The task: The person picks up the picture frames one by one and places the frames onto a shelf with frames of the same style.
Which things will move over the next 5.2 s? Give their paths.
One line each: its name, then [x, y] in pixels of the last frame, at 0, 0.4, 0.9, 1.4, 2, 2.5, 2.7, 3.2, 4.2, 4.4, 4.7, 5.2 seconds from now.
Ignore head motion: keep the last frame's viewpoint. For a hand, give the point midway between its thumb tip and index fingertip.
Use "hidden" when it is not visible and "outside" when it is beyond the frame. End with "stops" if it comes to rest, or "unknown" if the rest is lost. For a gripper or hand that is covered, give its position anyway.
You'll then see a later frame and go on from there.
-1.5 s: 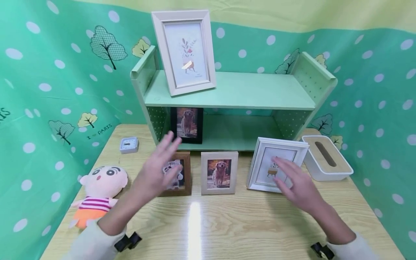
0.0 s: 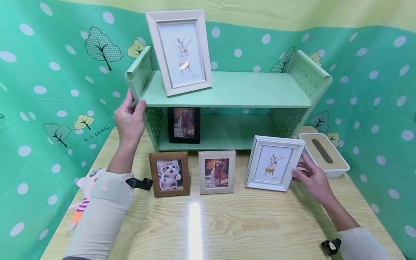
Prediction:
large white picture frame with plant print: [274, 163] [273, 163] [276, 160] [281, 149] [289, 133] [290, 124] [290, 120] [292, 108] [299, 87] [296, 82] [294, 71] [289, 60]
right hand: [297, 159] [296, 159] [299, 155] [306, 145] [317, 130] [321, 119] [322, 115] [326, 104] [333, 84] [332, 77] [329, 67] [322, 56]

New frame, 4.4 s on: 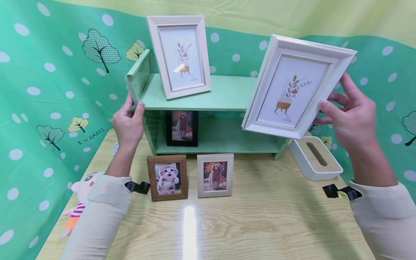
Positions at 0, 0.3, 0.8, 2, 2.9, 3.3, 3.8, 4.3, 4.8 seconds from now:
large white picture frame with plant print: [294, 87] [292, 76] [287, 66] [275, 61] stops
right hand: [329, 83] [326, 73] [318, 63] [303, 53] [297, 52] [299, 54] [301, 62] [300, 77] [291, 95]

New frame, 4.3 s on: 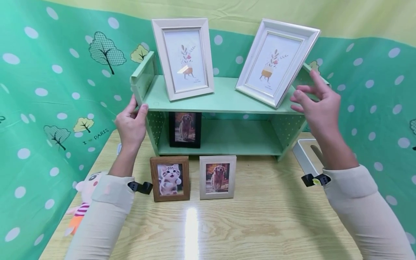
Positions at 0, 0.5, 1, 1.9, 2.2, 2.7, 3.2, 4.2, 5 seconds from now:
small beige picture frame with dog photo: [218, 178] [218, 178] [218, 178] [218, 178] [218, 178] [218, 178] [218, 177] [219, 174] [223, 161]
right hand: [303, 79] [294, 97] [283, 117] [255, 150] [245, 159] [234, 170] [232, 174] [233, 172] [237, 161]

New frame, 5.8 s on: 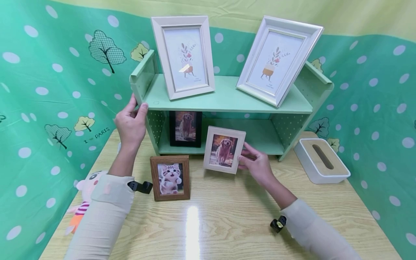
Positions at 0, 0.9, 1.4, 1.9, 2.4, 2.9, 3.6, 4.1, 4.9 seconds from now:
small beige picture frame with dog photo: [224, 150] [224, 138] [224, 135] [223, 133] stops
right hand: [239, 150] [239, 137] [238, 134] [237, 132] [236, 130] [236, 128] [238, 131] [229, 142] [197, 166]

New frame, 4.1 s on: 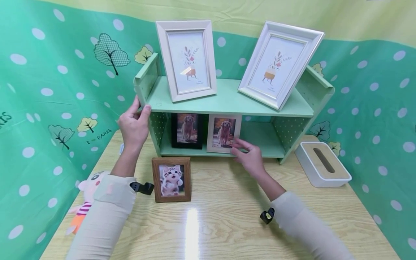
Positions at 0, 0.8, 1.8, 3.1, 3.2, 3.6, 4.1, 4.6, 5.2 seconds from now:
small brown picture frame with kitten photo: [172, 180] [172, 180] [172, 180] [173, 180] [173, 180] [179, 178] [185, 176] [191, 174] [196, 173]
right hand: [231, 144] [198, 167] [186, 172] [186, 172] [187, 172] [193, 170] [200, 169] [205, 167] [211, 166]

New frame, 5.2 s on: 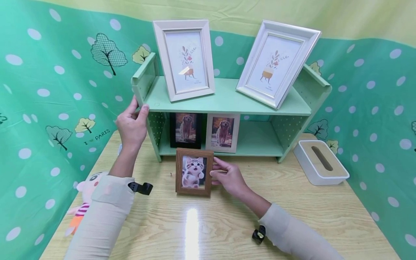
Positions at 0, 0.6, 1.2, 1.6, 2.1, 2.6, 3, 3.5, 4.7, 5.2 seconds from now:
small brown picture frame with kitten photo: [194, 173] [201, 172] [210, 167] [217, 165] [228, 163] [235, 163] [242, 161] [251, 156] [260, 146] [259, 141]
right hand: [209, 166] [217, 166] [227, 163] [234, 160] [246, 158] [253, 157] [261, 155] [270, 151] [279, 140] [277, 136]

